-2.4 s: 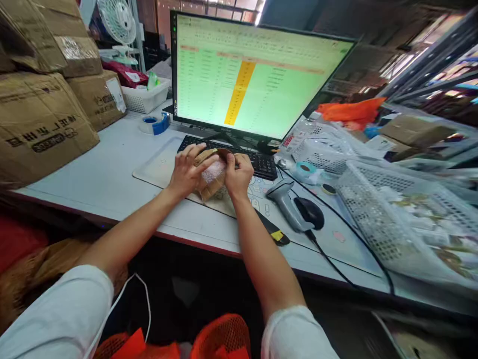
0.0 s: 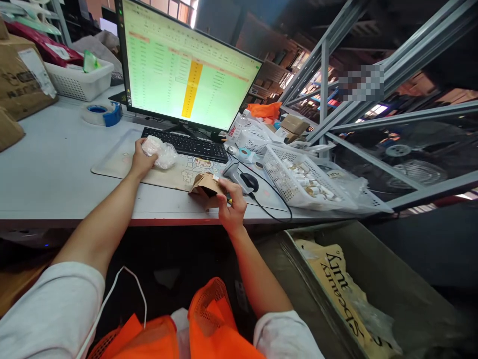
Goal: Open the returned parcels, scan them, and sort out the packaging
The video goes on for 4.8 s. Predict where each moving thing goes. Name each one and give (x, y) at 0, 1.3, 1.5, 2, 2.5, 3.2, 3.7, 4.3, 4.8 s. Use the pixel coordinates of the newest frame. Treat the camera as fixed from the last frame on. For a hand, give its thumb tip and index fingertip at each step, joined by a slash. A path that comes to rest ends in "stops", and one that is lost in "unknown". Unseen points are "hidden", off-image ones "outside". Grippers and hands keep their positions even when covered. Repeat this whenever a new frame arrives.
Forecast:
small open cardboard box: (207, 189) (288, 346) outside hidden hidden hidden hidden hidden hidden
clear bubble wrap bag: (161, 152) hidden hidden hidden (175, 161) (171, 153) (168, 159) (165, 163) (157, 161)
right hand: (220, 193)/(218, 181) (296, 307)/(278, 285) outside (400, 244)/(385, 244) (184, 153)/(181, 150) (188, 153)/(187, 153) (182, 167)/(174, 165) (176, 166)/(167, 161) (183, 161)/(183, 164)

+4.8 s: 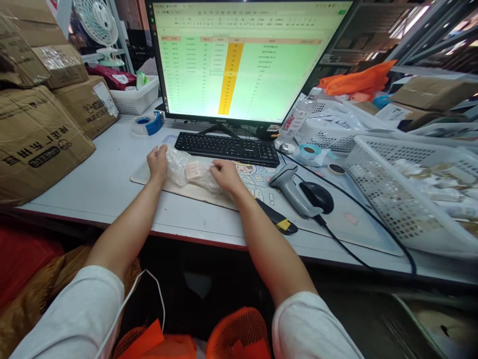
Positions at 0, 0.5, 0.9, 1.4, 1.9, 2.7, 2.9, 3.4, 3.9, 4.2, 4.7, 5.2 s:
clear bubble wrap bag: (184, 170) (202, 178) (199, 178) (183, 181) (184, 181) (189, 173) (179, 175) (183, 194) (186, 199) (186, 200) (188, 200) (193, 197)
small pale pink product box: (193, 172) (198, 159) (190, 167) hidden hidden (202, 167) (216, 155) (202, 165) (206, 169) (207, 172) (210, 175) (207, 169)
grey barcode scanner: (293, 189) (293, 189) (293, 189) (293, 189) (293, 189) (293, 189) (293, 189) (293, 189) (285, 183) (284, 186) (232, 183) (274, 180)
left hand: (166, 143)/(165, 150) (196, 157)/(200, 156) (187, 152)/(184, 160) (186, 157)/(182, 159) (188, 158)/(186, 162) (179, 154)/(179, 147) (173, 152)/(176, 156) (204, 175)/(203, 159) (206, 180)/(206, 162) (204, 182)/(210, 164) (207, 183)/(212, 165) (209, 181)/(206, 165)
right hand: (212, 169)/(212, 173) (214, 160)/(218, 159) (227, 153)/(229, 155) (212, 177)/(209, 182) (202, 173)/(205, 176) (203, 172)/(200, 173) (219, 162)/(215, 155) (212, 167)/(207, 155) (283, 189)/(294, 180) (281, 193)/(291, 189) (240, 196)/(243, 195) (273, 192)/(282, 189)

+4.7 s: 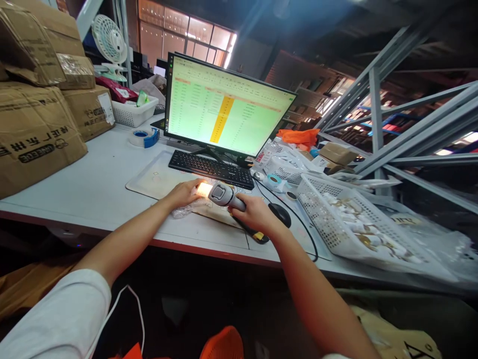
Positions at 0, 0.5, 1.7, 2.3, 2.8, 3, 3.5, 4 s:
small pale pink product box: (204, 189) (203, 185) (203, 184) (204, 184) (199, 181) stops
grey barcode scanner: (227, 197) (253, 199) (263, 210) stops
left hand: (201, 196)/(207, 182) (203, 195)/(201, 181) (204, 193)/(203, 179) (206, 194)/(203, 179) (203, 190)/(197, 179) stops
right hand: (231, 209)/(233, 208) (252, 208)/(258, 207) (208, 173)/(197, 182) (210, 172)/(198, 180) (216, 173)/(212, 178) (228, 182)/(237, 176) (222, 180)/(231, 177) (224, 180)/(229, 177)

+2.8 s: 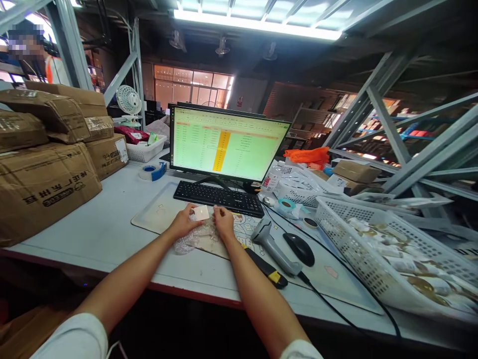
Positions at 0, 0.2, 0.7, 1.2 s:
right hand: (217, 204)/(214, 208) (231, 212)/(241, 205) (225, 210)/(235, 205) (228, 209)/(234, 206)

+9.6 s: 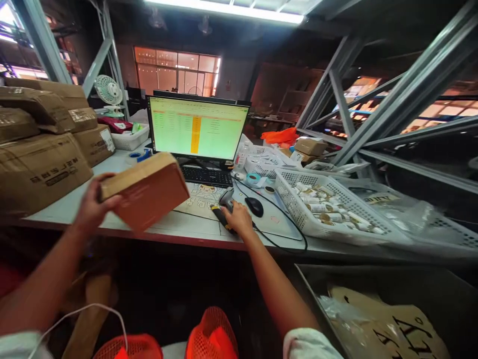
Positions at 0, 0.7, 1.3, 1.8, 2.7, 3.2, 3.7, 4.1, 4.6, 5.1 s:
grey barcode scanner: (228, 202) (231, 197) (214, 177) (234, 195) (239, 198) stops
black and yellow utility knife: (220, 216) (220, 216) (220, 216) (220, 216) (220, 216) (219, 214) (218, 212) (217, 210) (204, 192) (209, 194)
taped brown parcel with white label: (146, 191) (181, 195) (189, 214) (168, 193) (167, 194) (168, 194) (169, 194) (169, 194) (166, 196) (170, 200)
left hand: (128, 192)/(119, 177) (167, 216)/(151, 190) (168, 231)/(168, 215) (153, 206)/(144, 188) stops
right hand: (223, 207)/(231, 202) (227, 199)/(234, 206) (216, 171)/(226, 187) (232, 199)/(237, 200) (213, 184)/(213, 179) (181, 179)/(167, 151) (192, 203)/(181, 182) (223, 217)/(220, 208) (200, 185)/(197, 183) (203, 191)/(202, 185)

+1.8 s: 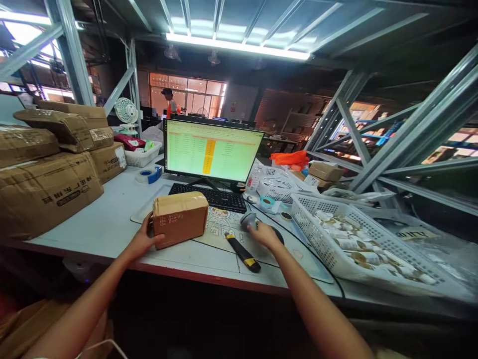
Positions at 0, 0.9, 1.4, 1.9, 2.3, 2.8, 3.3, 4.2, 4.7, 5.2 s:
black and yellow utility knife: (243, 252) (243, 252) (239, 248) (236, 244) (234, 242) (222, 221) (231, 227) (238, 233) (240, 244) (247, 249)
taped brown parcel with white label: (180, 218) (180, 219) (181, 219) (181, 219) (182, 220) (179, 221) (183, 227) (181, 232) (176, 227) (168, 218)
right hand: (249, 227)/(254, 228) (226, 209)/(225, 202) (210, 219)/(198, 188) (222, 248)/(209, 221) (240, 249)/(235, 237) (216, 212)/(211, 208) (222, 221)/(218, 212) (225, 227)/(218, 216) (227, 236)/(223, 225) (228, 243)/(227, 232)

